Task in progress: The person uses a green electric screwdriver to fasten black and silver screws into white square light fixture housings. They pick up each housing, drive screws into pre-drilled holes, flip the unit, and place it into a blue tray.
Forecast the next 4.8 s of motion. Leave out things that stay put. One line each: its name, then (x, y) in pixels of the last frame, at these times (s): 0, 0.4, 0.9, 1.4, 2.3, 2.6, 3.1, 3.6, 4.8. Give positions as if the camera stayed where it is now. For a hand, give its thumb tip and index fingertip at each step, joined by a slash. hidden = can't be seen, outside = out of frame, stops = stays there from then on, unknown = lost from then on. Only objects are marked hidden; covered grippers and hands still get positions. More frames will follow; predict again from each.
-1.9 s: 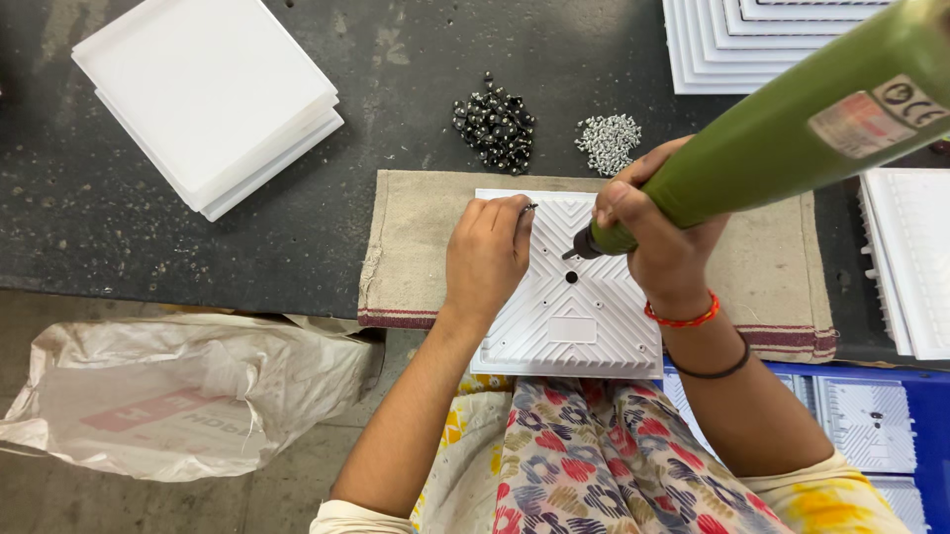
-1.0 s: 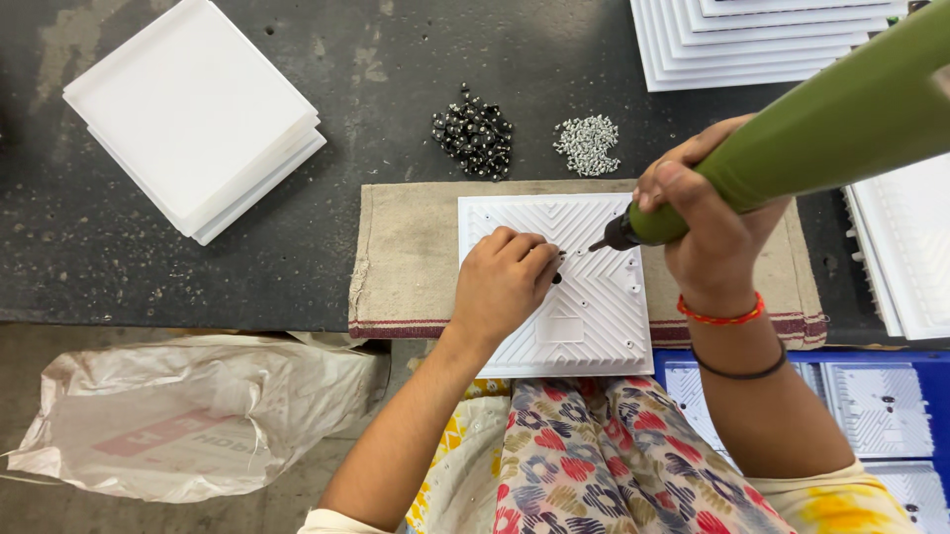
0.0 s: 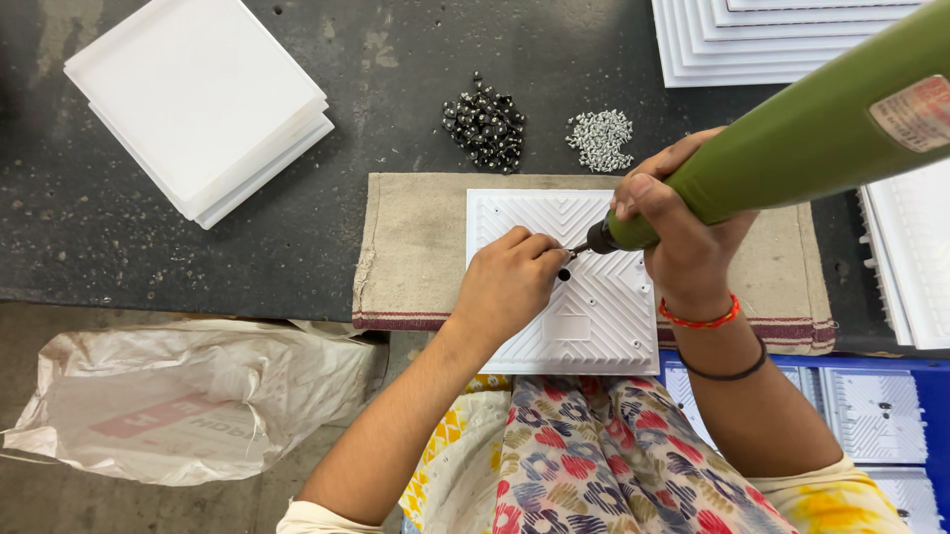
green electric screwdriver: (779, 145) (770, 147) (763, 158) (762, 139) (748, 138) (737, 105) (874, 95) outside outside
white ribbed square light housing: (563, 280) (563, 280) (563, 280) (563, 280) (563, 280) (563, 280) (565, 277) (621, 232) (548, 242)
left hand: (550, 267)/(561, 258) (550, 270)/(561, 258) (551, 272)/(562, 260) (535, 251)/(532, 222) (537, 249)/(533, 221) (539, 252)/(534, 220) (524, 347)/(570, 288) (537, 208)/(560, 172) (417, 163)/(415, 163)
right hand: (642, 179)/(667, 171) (637, 181)/(664, 172) (625, 193)/(654, 183) (631, 176)/(658, 163) (613, 182)/(641, 169) (606, 175)/(629, 162) (748, 108)/(764, 115) outside (631, 246)/(641, 207)

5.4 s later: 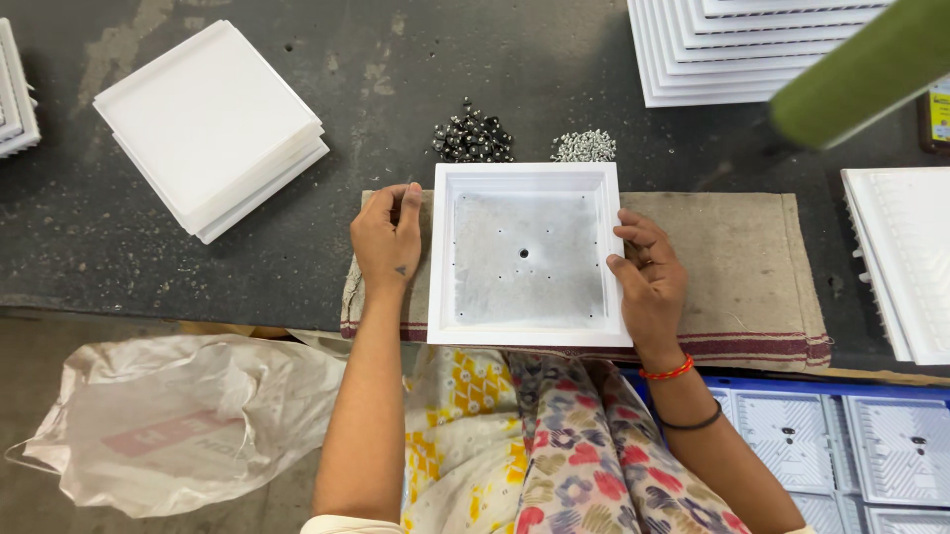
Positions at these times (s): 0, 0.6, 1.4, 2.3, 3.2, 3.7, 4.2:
white ribbed square light housing: (527, 255) (520, 257) (525, 260) (525, 259) (528, 259) (509, 266) (529, 258)
white square diffuser sheet: (206, 119) (206, 119) (206, 119) (206, 119) (204, 117) (273, 173) (579, 267)
left hand: (414, 185)/(410, 192) (416, 190)/(412, 192) (597, 442)/(585, 448) (285, 201)/(290, 178) (144, 125)/(137, 121) (210, 328)/(202, 296) (606, 420)/(614, 387)
right hand: (612, 260)/(616, 235) (606, 262)/(610, 239) (610, 265)/(612, 243) (608, 267)/(609, 246) (606, 264)/(608, 244) (588, 320)/(608, 268) (631, 217)/(644, 183)

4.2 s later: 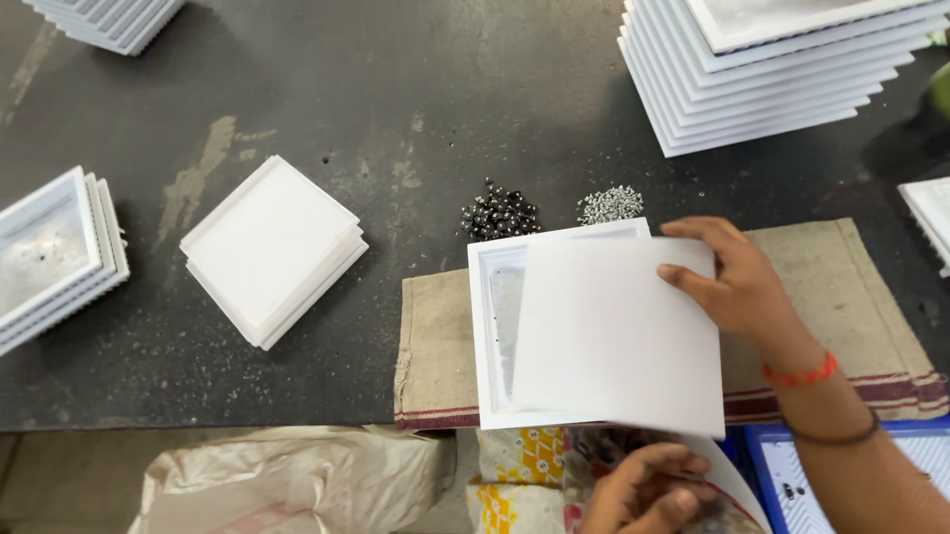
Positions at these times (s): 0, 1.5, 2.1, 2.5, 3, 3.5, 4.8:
white ribbed square light housing: (567, 323) (553, 325) (555, 323) (556, 327) (487, 313) (640, 301) (603, 338)
white square diffuser sheet: (620, 329) (552, 322) (555, 321) (556, 326) (495, 317) hidden hidden
left hand: (682, 492)/(682, 451) (439, 314)/(443, 306) (447, 313)/(449, 304) (480, 314)/(458, 307) (476, 327)/(459, 234) (563, 328)/(607, 284) (555, 368)/(516, 314)
right hand: (664, 270)/(669, 235) (495, 368)/(486, 294) (542, 357)/(534, 292) (643, 348)/(646, 308) (597, 432)/(588, 368) (642, 327)/(654, 276) (629, 205)/(631, 199)

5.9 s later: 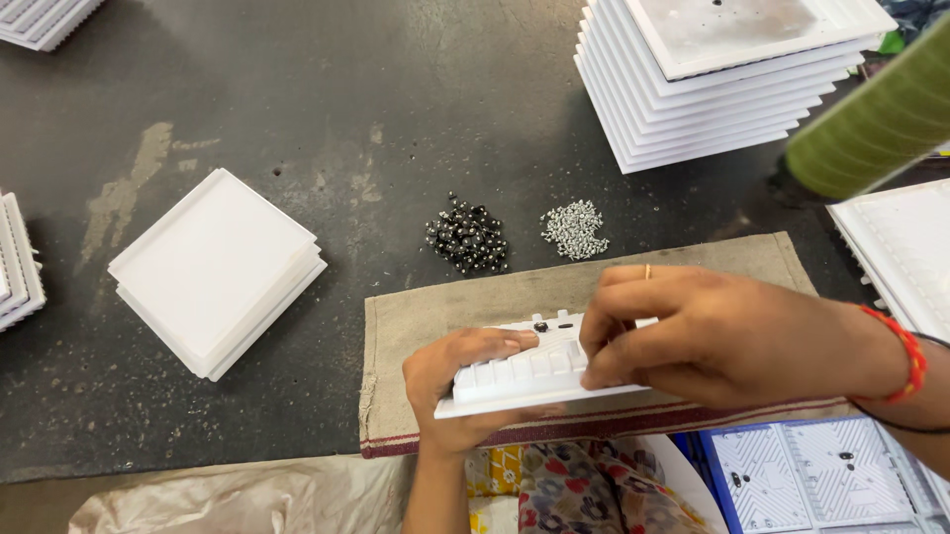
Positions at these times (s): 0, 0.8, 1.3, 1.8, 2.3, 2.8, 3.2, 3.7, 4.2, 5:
green electric screwdriver: (876, 116) (876, 116) (876, 116) (860, 113) (826, 183) (790, 151) (810, 129) outside (910, 106) (910, 106)
white ribbed square light housing: (572, 365) (582, 369) (598, 360) (597, 342) (583, 336) (580, 324) (585, 319) (534, 305) (552, 339) (574, 381)
white square diffuser sheet: hidden hidden hidden hidden hidden hidden hidden (551, 318) (552, 347) hidden
small silver screw: hidden hidden (601, 369) (601, 351) (599, 340) (595, 328) hidden hidden hidden hidden
left hand: (546, 399)/(510, 347) (552, 393)/(508, 341) (553, 393)/(509, 339) (552, 378)/(509, 327) (552, 372)/(507, 320) (546, 357)/(504, 311) (554, 341)/(517, 302) (470, 340)/(444, 307) (432, 411)/(468, 346) (528, 422)/(487, 365)
right hand: (627, 390)/(591, 386) (618, 385)/(601, 384) (673, 335)/(631, 298) (794, 126)/(807, 100) (748, 216)/(762, 165) (678, 225)/(706, 155) (647, 243)/(690, 170) (864, 86)/outside (621, 409)/(623, 378) (673, 227)/(665, 216)

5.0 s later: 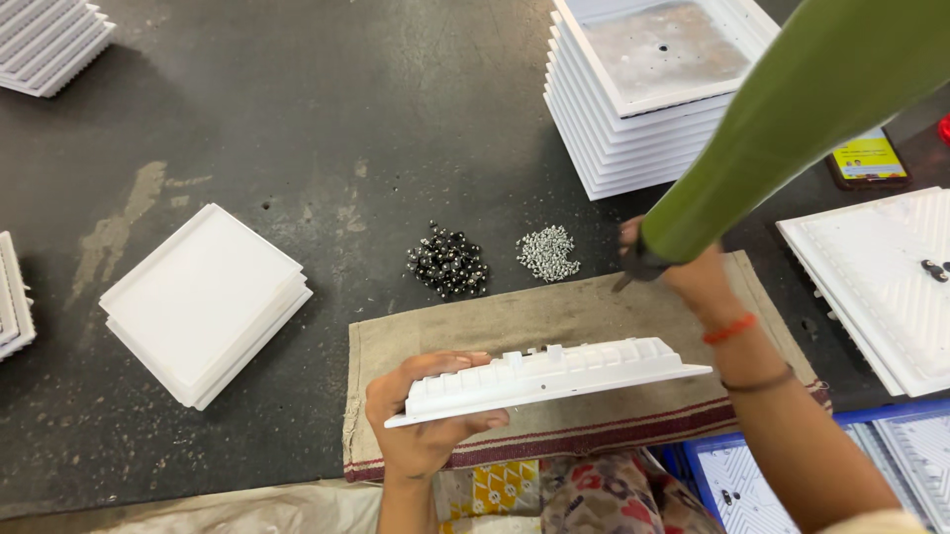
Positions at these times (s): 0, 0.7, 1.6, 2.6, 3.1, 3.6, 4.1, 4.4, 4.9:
white ribbed square light housing: (542, 377) (542, 381) (537, 396) (529, 390) (531, 395) (532, 395) (553, 392) (551, 389) (546, 356)
left hand: (502, 416)/(463, 364) (499, 416)/(463, 363) (504, 431)/(474, 379) (507, 427)/(471, 374) (503, 418)/(470, 369) (508, 424)/(471, 373) (512, 423)/(470, 371) (508, 416)/(472, 369) (509, 388)/(468, 345)
right hand: (637, 240)/(630, 230) (574, 251)/(574, 246) (565, 417)/(566, 401) (564, 414)/(567, 398) (560, 391)/(565, 395) (565, 401)/(559, 407) (565, 389)/(561, 394) (566, 386)/(556, 371) (697, 157)/(713, 119)

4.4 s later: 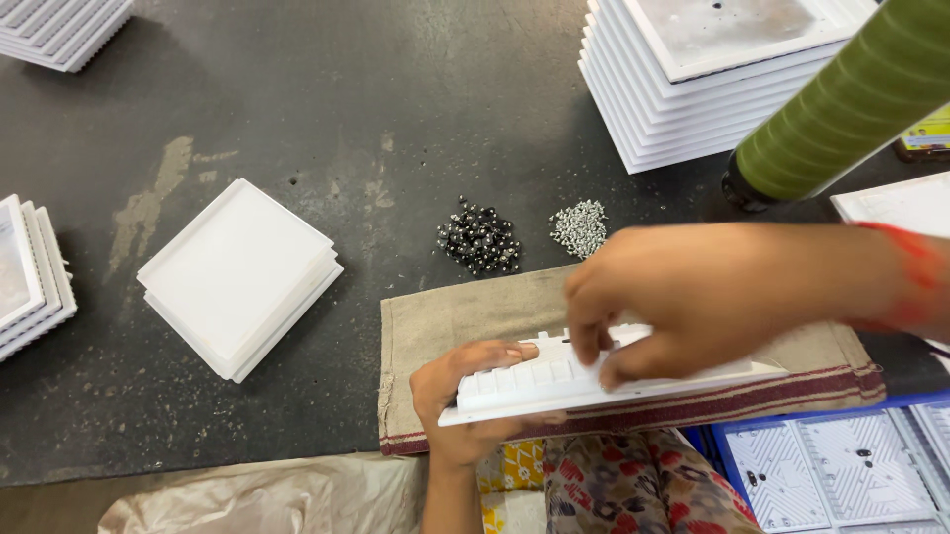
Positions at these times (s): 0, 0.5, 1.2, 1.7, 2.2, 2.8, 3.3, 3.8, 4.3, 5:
green electric screwdriver: (853, 104) (916, 64) (857, 158) (830, 132) (789, 102) (928, 84) outside stops
white ribbed square light housing: (594, 380) (588, 345) (587, 355) (586, 347) (597, 337) (589, 409) (630, 420) outside outside outside
white square diffuser sheet: hidden (596, 361) hidden hidden (606, 351) (620, 397) (631, 433) outside outside outside
small silver screw: hidden (586, 347) (595, 356) (595, 350) (616, 382) (652, 435) hidden hidden hidden hidden
left hand: (547, 407)/(510, 358) (547, 378)/(504, 332) (544, 386)/(509, 340) (548, 375)/(511, 333) (557, 358)/(523, 321) (550, 449)/(542, 425) (523, 390)/(521, 350) (529, 329)/(524, 315) (528, 342)/(524, 332) (542, 338)/(540, 326)
right hand: (617, 380)/(605, 363) (789, 126)/(809, 81) (776, 228)/(743, 181) (673, 249)/(694, 177) (642, 234)/(668, 173) (894, 80)/(878, 86) (769, 501)/(754, 419) outside outside outside

